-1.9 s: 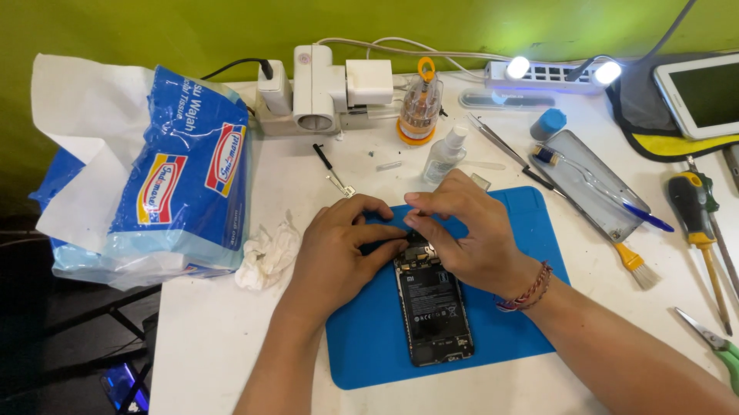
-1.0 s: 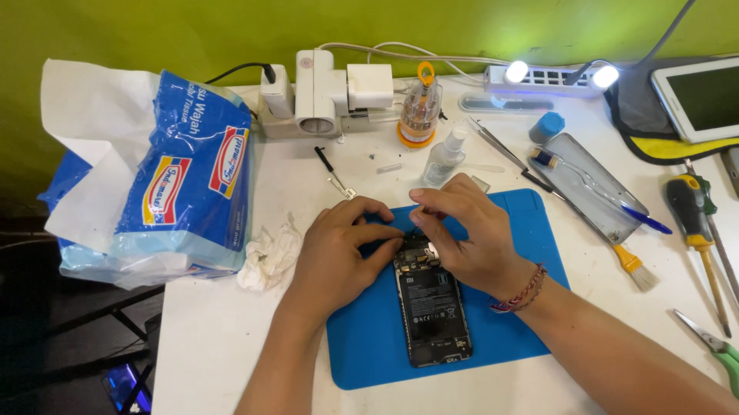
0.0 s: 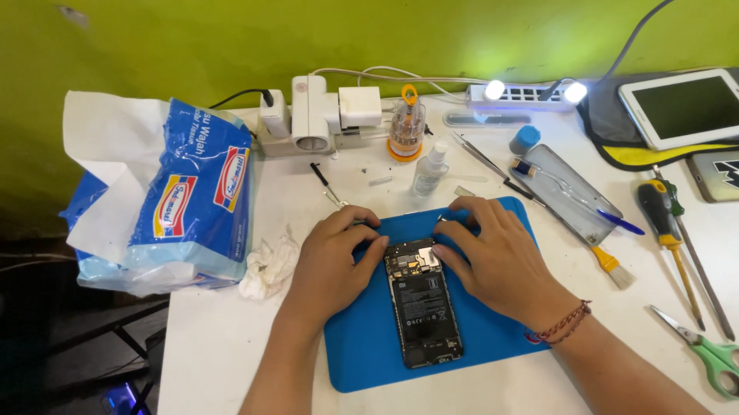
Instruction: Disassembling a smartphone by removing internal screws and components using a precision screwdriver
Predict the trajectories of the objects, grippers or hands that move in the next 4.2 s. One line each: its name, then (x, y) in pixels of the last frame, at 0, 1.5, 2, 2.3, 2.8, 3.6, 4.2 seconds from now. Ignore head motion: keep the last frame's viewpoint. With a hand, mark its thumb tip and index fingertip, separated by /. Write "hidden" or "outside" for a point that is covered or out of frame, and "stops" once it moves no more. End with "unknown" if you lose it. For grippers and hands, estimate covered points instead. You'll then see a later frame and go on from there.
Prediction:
opened black smartphone: (423, 303) (422, 314) (425, 323) (425, 324) (429, 324) (436, 313) (444, 326)
left hand: (387, 237)/(381, 244) (439, 326)/(391, 253) (442, 318)/(391, 259) (443, 317)/(390, 261) (421, 276)/(405, 277) (420, 296)/(423, 290) (422, 337)/(427, 311)
right hand: (437, 244)/(441, 229) (410, 262)/(441, 248) (409, 264)/(438, 253) (406, 278)/(436, 256) (422, 270)/(450, 263) (468, 291)/(469, 282) (484, 315)/(482, 304)

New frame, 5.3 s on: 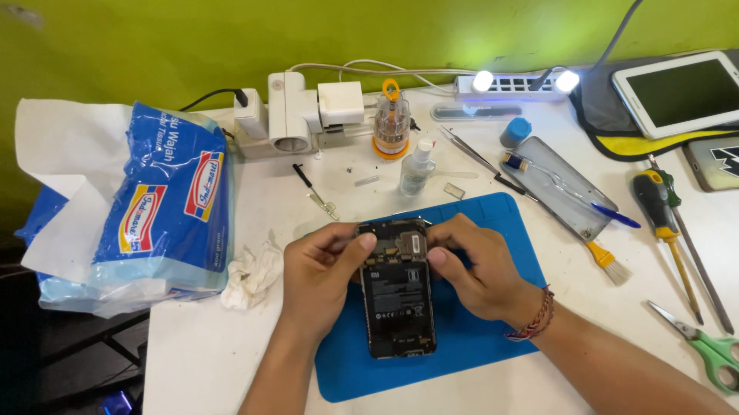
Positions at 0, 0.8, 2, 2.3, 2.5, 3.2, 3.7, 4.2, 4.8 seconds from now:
opened black smartphone: (396, 288) (404, 270) (409, 260) stops
left hand: (373, 241)/(375, 235) (392, 262)/(385, 231) (394, 262)/(391, 264) (392, 249)/(403, 253) (386, 249)/(402, 253) (394, 255)/(393, 270) (393, 250)/(391, 275) (393, 254)/(391, 279) (390, 251)/(398, 274)

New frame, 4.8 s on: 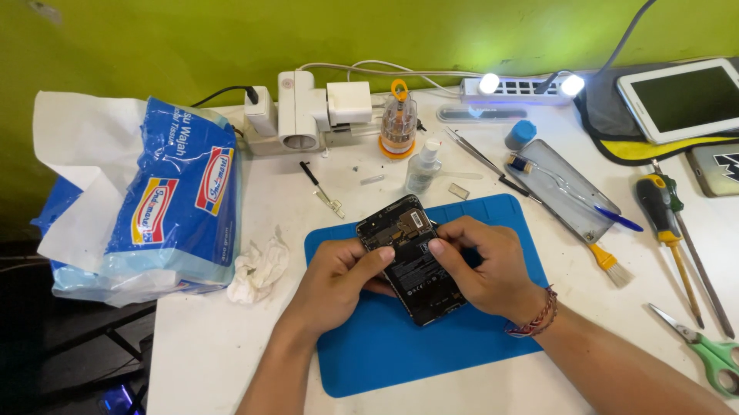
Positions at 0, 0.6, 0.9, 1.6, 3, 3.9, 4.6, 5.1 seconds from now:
opened black smartphone: (412, 261) (410, 262) (409, 263) (416, 272) (387, 232) (336, 254) (366, 282) (395, 294)
thin metal precision screwdriver: (437, 225) (437, 225) (437, 225) (437, 225) (437, 225) (437, 225) (439, 219) (439, 244)
left hand: (396, 248)/(403, 272) (397, 250)/(404, 267) (395, 252)/(407, 266) (402, 265)/(412, 274) (377, 231)/(383, 235) (332, 216)/(336, 208) (384, 254)/(375, 206) (393, 261)/(407, 227)
right hand: (434, 236)/(437, 249) (432, 239)/(434, 249) (431, 239)/(433, 249) (436, 236)/(431, 249) (426, 250)/(417, 217) (480, 217)/(472, 231) (438, 220)/(448, 218) (419, 242)/(426, 228)

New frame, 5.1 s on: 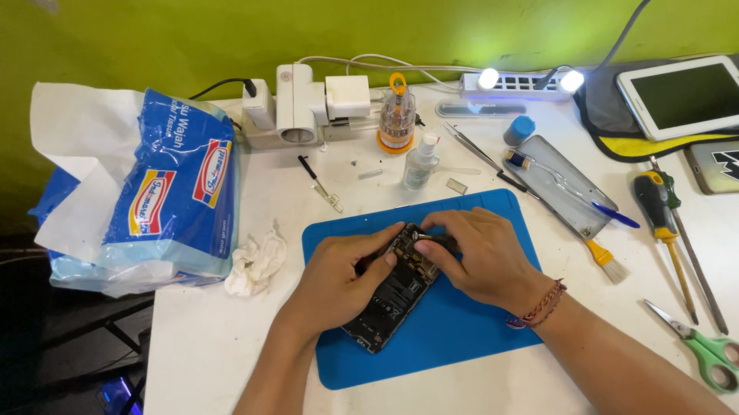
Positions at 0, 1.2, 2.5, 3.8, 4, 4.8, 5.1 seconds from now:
opened black smartphone: (393, 288) (419, 252) (415, 270) (444, 264) stops
thin metal precision screwdriver: (436, 236) (472, 200) (459, 213) hidden hidden (452, 211) (430, 204)
left hand: (391, 255)/(405, 222) (356, 229)/(381, 210) (368, 229)/(366, 227) (396, 263)/(379, 239) (404, 290)/(382, 237) (408, 298)/(390, 240) (407, 296)/(391, 239)
right hand: (418, 236)/(424, 223) (455, 192)/(466, 216) (450, 219)/(455, 224) (435, 290)/(453, 252) (434, 281)/(458, 250) (445, 208)/(442, 185) (426, 205)/(453, 166)

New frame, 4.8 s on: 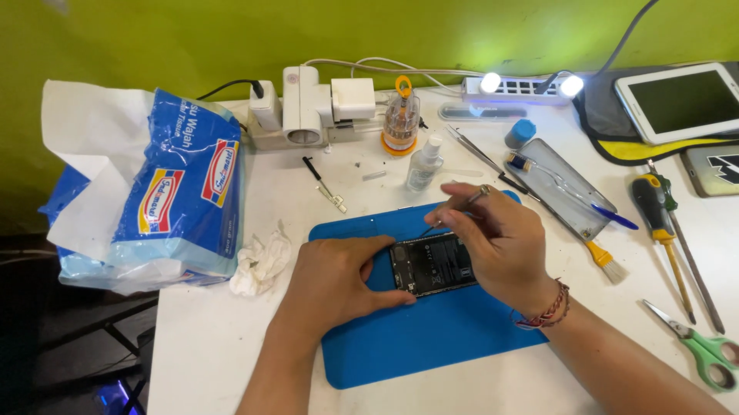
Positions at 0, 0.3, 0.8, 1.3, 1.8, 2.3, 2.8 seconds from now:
opened black smartphone: (448, 262) (443, 264) (432, 266) stops
thin metal precision screwdriver: (456, 211) (434, 205) (421, 219) (420, 223) (413, 226) (416, 221) (411, 226)
right hand: (449, 208)/(446, 186) (430, 205)/(456, 167) (413, 223)/(434, 195) (418, 225)/(441, 206) (405, 229)/(413, 211) (414, 229)/(420, 211) (416, 226)/(413, 209)

